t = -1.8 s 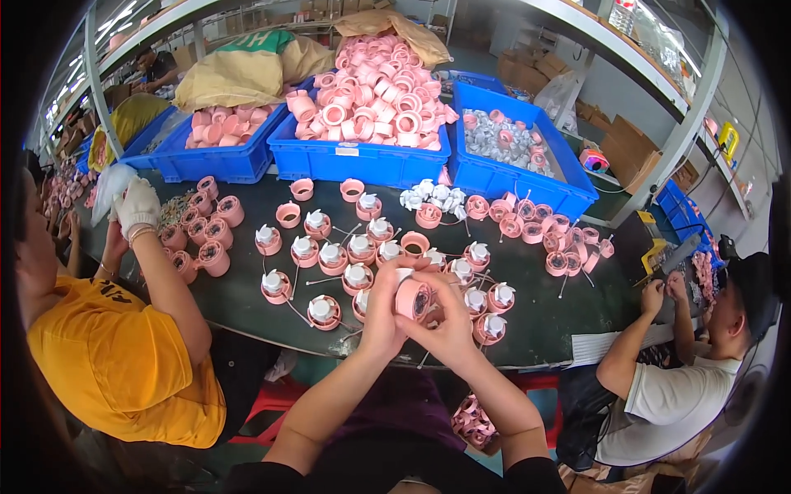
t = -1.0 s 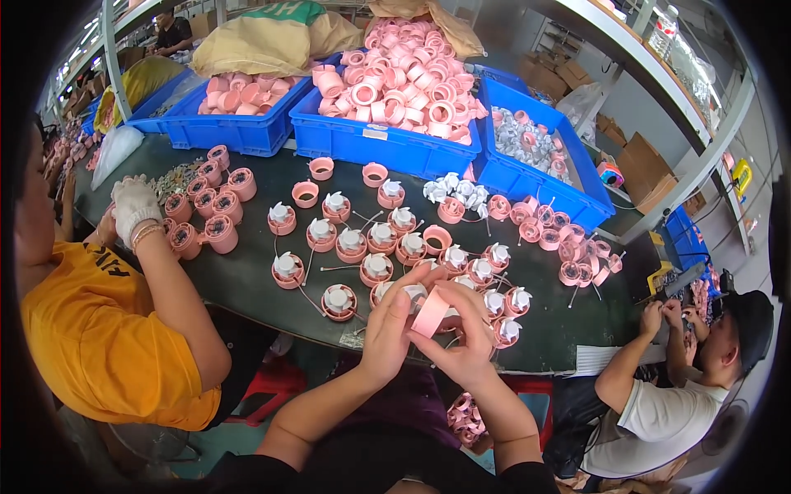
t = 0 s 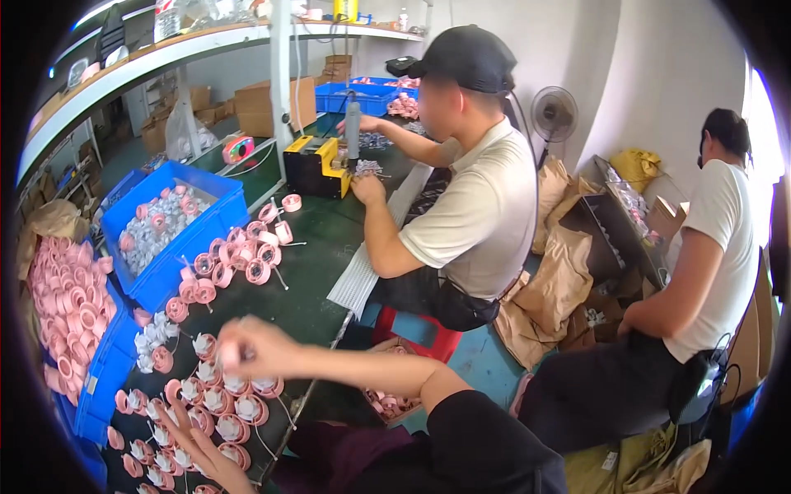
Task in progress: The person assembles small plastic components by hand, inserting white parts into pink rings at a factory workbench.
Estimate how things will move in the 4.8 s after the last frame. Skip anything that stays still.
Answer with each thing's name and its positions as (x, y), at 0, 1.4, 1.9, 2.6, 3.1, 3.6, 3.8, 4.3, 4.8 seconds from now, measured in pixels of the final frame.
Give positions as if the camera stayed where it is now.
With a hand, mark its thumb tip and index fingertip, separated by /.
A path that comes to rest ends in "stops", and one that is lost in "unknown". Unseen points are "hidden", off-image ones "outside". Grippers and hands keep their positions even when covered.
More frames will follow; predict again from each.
pink ring housing with wire: (231, 354) (214, 364) stops
pink ring housing with wire: (162, 359) (171, 359) (152, 355) (137, 358) (202, 448) (215, 479) (210, 483) (227, 461) (258, 339)
white plastic impeller: hidden (190, 340) (161, 367) (116, 412) (185, 449) (192, 478) (194, 479) (214, 466) (253, 333)
left hand: (186, 433)/(160, 407) (186, 367)/(163, 353) (165, 355)/(145, 334) (114, 394)/(120, 395) (180, 444)/(183, 424) (181, 470)/(188, 436) (185, 469)/(189, 435) (227, 451)/(192, 421) (125, 410)/(120, 401)
right hand: (236, 374)/(225, 343) (203, 348)/(190, 330) (151, 344)/(155, 348) (156, 374)/(144, 353) (225, 461)/(189, 422) (246, 478)/(200, 448) (240, 478)/(194, 451) (254, 457)/(210, 434) (276, 343)/(267, 317)

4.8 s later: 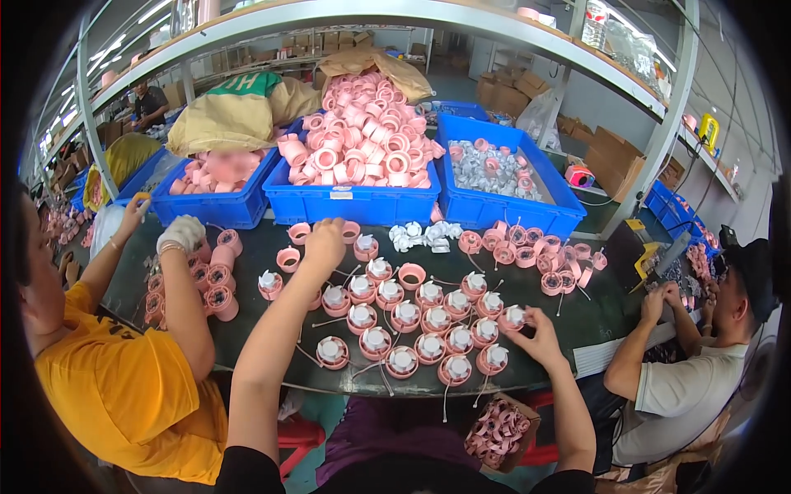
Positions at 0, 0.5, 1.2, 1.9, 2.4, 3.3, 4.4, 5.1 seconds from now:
pink ring housing with wire: (470, 242) (470, 243) (508, 251) (451, 290) (433, 326) (408, 375) (437, 403) (420, 410)
white plastic impeller: hidden hidden (428, 232) (394, 233) (401, 304) (393, 360) hidden (416, 394)
left hand: (338, 237)/(341, 229) (399, 241)/(401, 233) (414, 243)/(430, 237) (409, 235)/(399, 229) (416, 304)/(417, 293) (388, 346)/(417, 328) unknown
right hand: (510, 334)/(523, 314) (472, 249)/(478, 236) (491, 257)/(493, 250) (439, 299)/(456, 273) (416, 341)/(431, 298) (396, 389)/(409, 342) (419, 418)/(443, 374) (415, 427)/(447, 384)

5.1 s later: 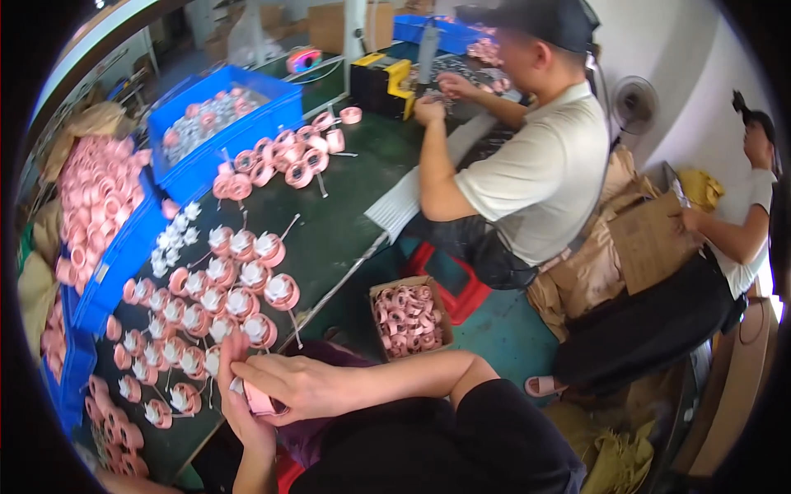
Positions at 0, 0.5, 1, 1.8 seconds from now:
pink ring housing with wire: (260, 395) (308, 376) (349, 376) (382, 342)
white plastic impeller: (239, 387) (292, 367) (332, 366) (371, 337)
left hand: (214, 385)/(223, 344) (289, 367)/(288, 337) (334, 361)/(332, 341) (361, 350)/(366, 340)
right hand: (265, 415)/(235, 364) (311, 397)/(291, 350) (344, 402)/(340, 357) (374, 361)/(378, 333)

